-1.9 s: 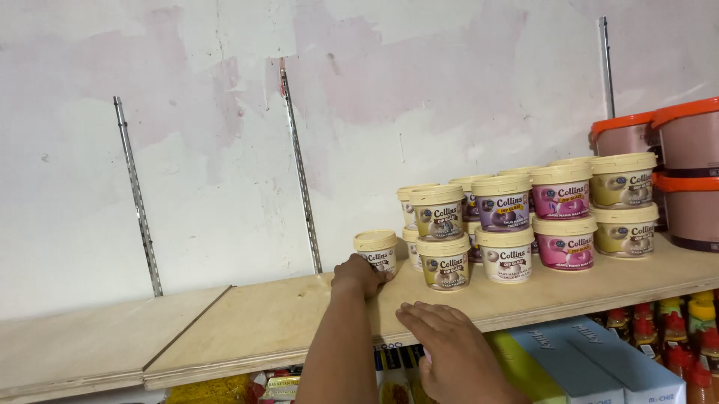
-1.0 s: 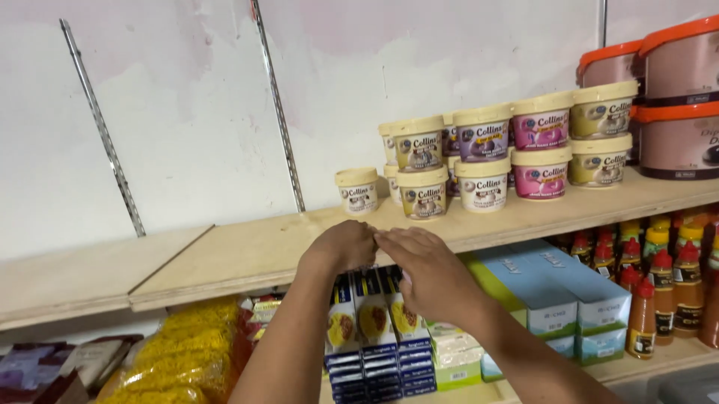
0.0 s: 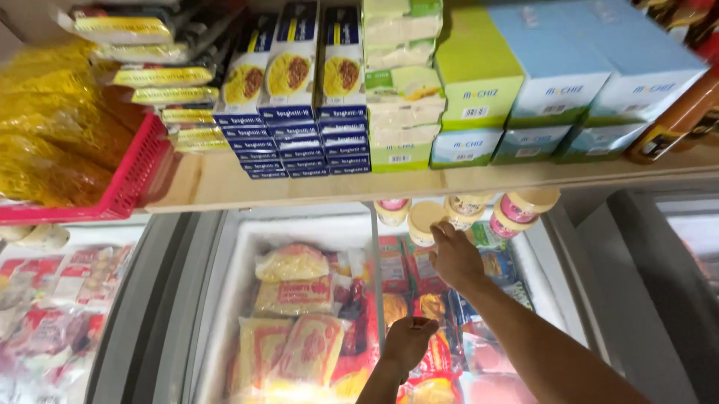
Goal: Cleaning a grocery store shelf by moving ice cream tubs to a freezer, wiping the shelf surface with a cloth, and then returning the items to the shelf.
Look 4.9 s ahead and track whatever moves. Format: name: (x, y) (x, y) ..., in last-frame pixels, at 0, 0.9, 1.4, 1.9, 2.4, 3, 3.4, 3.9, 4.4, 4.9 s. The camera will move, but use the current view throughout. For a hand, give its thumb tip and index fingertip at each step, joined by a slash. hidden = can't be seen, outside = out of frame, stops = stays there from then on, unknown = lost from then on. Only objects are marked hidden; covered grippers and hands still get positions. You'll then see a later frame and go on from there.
white-label Collins tub: (426, 222) (372, 344) (340, 338) (333, 338) (327, 342) (328, 335) (322, 327) (328, 296) (345, 293) (372, 308)
small pink cloth: (403, 292) (415, 357) (354, 333) (348, 321) (351, 326) (351, 325) (384, 339) (347, 330) (407, 315) (314, 337)
left hand: (435, 323)/(432, 327) (392, 363)/(359, 322) (363, 344)/(351, 320) (348, 355)/(329, 316) (335, 359)/(324, 316) (349, 362)/(330, 317) (337, 324)/(338, 313) (326, 295)/(348, 285) (360, 294)/(351, 282) (384, 317)/(369, 287)
right hand: (433, 254)/(433, 226) (412, 363)/(401, 343) (347, 351)/(336, 333) (348, 330)/(349, 322) (348, 330)/(354, 321) (342, 338)/(336, 322) (395, 309)/(389, 293) (363, 352)/(344, 335) (404, 318)/(398, 326) (340, 359)/(331, 350)

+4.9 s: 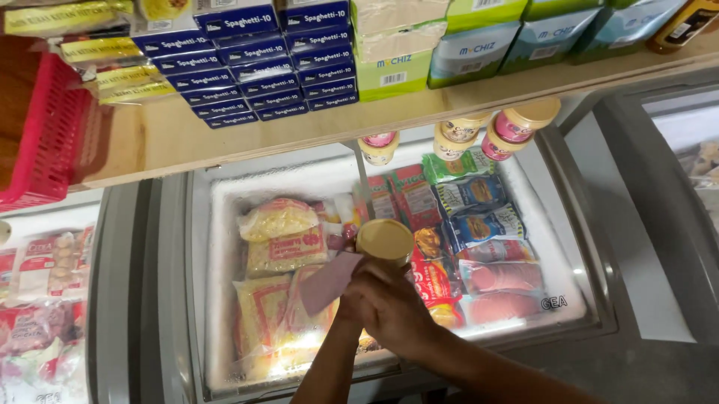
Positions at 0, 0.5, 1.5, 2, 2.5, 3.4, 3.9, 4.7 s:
white-label Collins tub: (384, 246) (357, 185) hidden hidden outside outside outside hidden
small pink cloth: (330, 282) (283, 217) stops
left hand: (400, 253)/(378, 225) (384, 217)/(355, 164) unknown
right hand: (360, 300)/(351, 292) (389, 206)/(396, 148) unknown

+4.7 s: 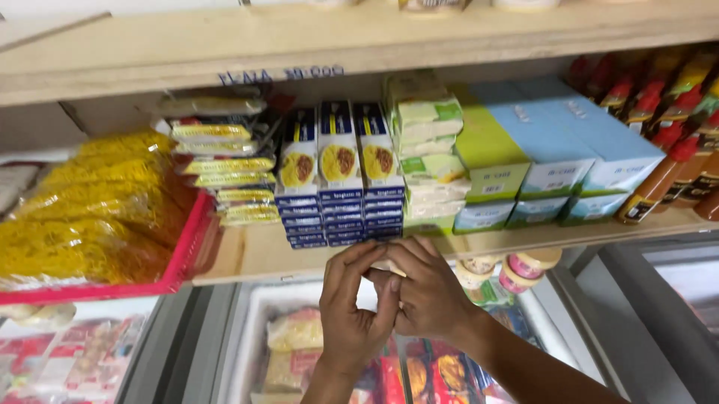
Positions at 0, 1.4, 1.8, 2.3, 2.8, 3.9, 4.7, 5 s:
pink-label Collins tub: hidden (391, 319) (359, 343) outside (367, 395) (366, 382) (371, 348) (388, 358)
white-label Collins tub: hidden (404, 338) (391, 332) (360, 348) stops
small pink cloth: hidden (339, 327) (339, 327) (353, 350) (369, 374) outside (390, 391) (425, 365)
left hand: (393, 278)/(380, 249) (410, 358)/(363, 327) (381, 358)/(346, 331) outside/(374, 388) outside/(364, 369) (381, 397)/(362, 356) (383, 351)/(380, 348) (381, 352)/(387, 351)
right hand: (379, 288)/(372, 272) (384, 350)/(401, 299) (378, 365)/(389, 310) outside/(396, 381) (379, 384)/(373, 366) outside/(373, 399) (409, 400)/(399, 367) (435, 389)/(425, 357)

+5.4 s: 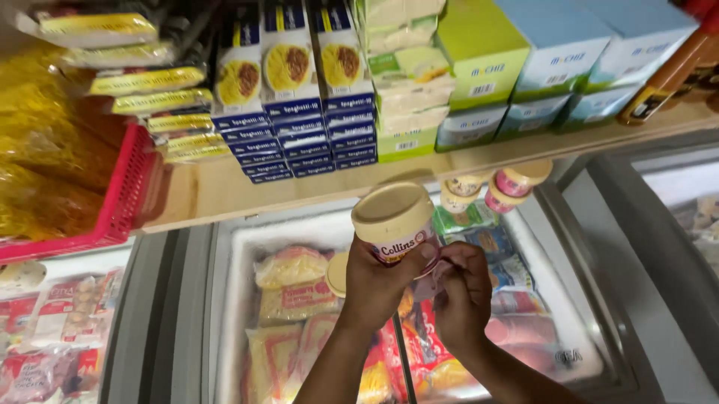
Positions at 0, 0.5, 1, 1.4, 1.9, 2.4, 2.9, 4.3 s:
pink-label Collins tub: (395, 228) outside outside outside outside outside outside hidden
small pink cloth: (431, 281) (494, 57) outside outside outside outside outside (371, 277)
left hand: (429, 249)/(412, 214) outside outside outside outside outside outside (380, 311)/(350, 282)
right hand: (446, 269)/(446, 255) (479, 64)/(457, 17) (362, 15)/outside (366, 26)/outside (365, 30)/outside (365, 36)/outside (368, 43)/outside (378, 285)/(383, 269)

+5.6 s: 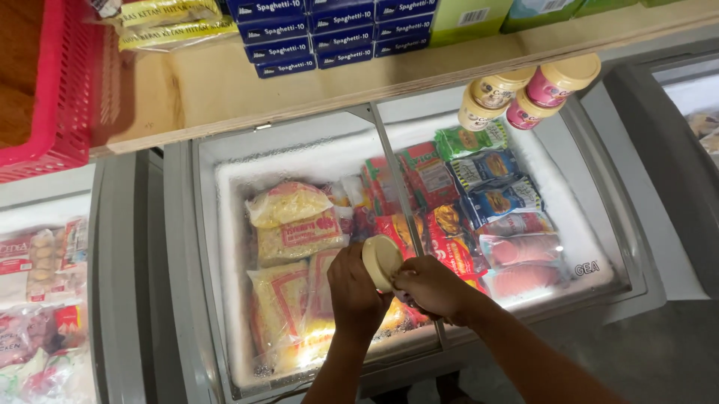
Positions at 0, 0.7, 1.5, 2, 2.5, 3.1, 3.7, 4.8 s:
white-label Collins tub: (381, 264) (371, 247) (453, 180) hidden hidden hidden hidden hidden
small pink cloth: (404, 290) (408, 293) (468, 245) hidden outside outside outside outside
left hand: (399, 272)/(361, 243) (356, 230)/(369, 229) (474, 190)/(461, 148) unknown
right hand: (400, 280)/(406, 293) (407, 295)/(391, 275) (498, 206)/(485, 205) unknown

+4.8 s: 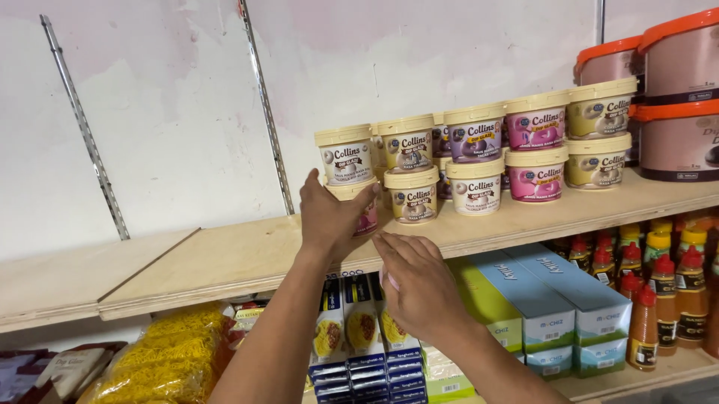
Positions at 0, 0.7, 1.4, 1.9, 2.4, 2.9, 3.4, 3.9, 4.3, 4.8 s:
olive-gold-label Collins tub: (514, 395) (514, 395) (514, 395) (527, 391) outside outside outside outside outside outside
small pink cloth: (390, 279) hidden hidden outside outside outside outside outside outside outside
left hand: (373, 192)/(311, 174) (463, 387)/(465, 379) outside/(486, 376) outside/(500, 378) outside outside outside outside outside outside
right hand: (389, 273)/(380, 237) outside outside outside outside outside outside outside outside outside

